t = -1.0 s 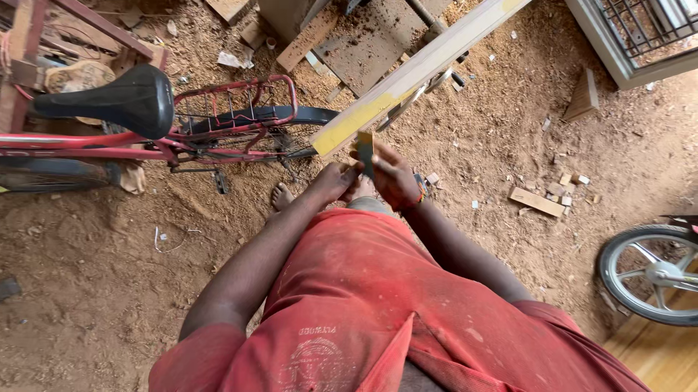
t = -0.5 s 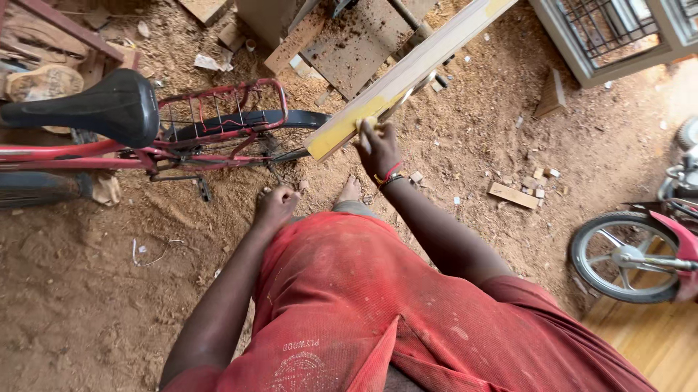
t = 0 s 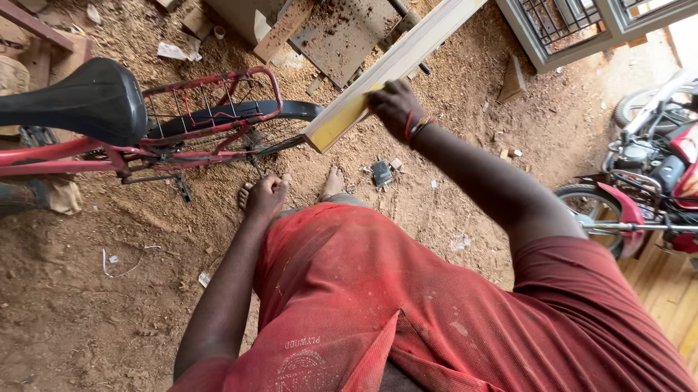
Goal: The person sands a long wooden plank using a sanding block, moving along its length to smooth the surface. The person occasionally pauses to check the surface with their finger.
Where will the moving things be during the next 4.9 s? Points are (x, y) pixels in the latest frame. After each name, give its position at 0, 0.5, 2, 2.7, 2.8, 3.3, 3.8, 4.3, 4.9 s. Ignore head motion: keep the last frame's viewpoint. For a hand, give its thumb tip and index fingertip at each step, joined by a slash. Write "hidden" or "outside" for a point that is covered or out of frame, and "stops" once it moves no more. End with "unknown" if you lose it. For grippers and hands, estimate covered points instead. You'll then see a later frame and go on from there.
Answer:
small blue putty scraper with yellow-coated edge: (372, 98) (375, 108) (388, 92) (363, 101) (345, 123) (327, 202) (374, 243) (441, 341) outside
left hand: (286, 183)/(282, 187) (249, 200)/(247, 204) (227, 186)/(226, 192) (225, 197)/(226, 205) (226, 195)/(227, 202) (303, 190)/(305, 186) (374, 222)/(364, 230) (433, 330)/(428, 330) (499, 364)/(499, 356)
right hand: (377, 108)/(375, 111) (370, 123)/(368, 100) (391, 93)/(384, 93) (357, 101)/(363, 106) (340, 125)/(347, 128) (339, 194)/(334, 202) (386, 239)/(378, 242) (452, 340)/(445, 338) outside

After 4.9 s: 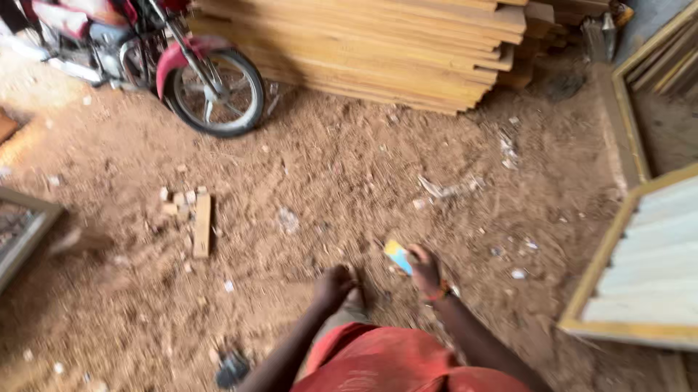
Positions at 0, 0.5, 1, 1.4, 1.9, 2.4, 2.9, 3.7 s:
small blue putty scraper with yellow-coated edge: (399, 257) (407, 143) (412, 67) outside outside outside outside outside
left hand: (356, 282)/(348, 280) (371, 144)/(367, 147) (350, 63)/(349, 76) (339, 4)/(341, 10) outside outside outside outside
right hand: (404, 253)/(403, 247) (442, 192)/(450, 194) (412, 57)/(415, 65) outside outside outside outside outside

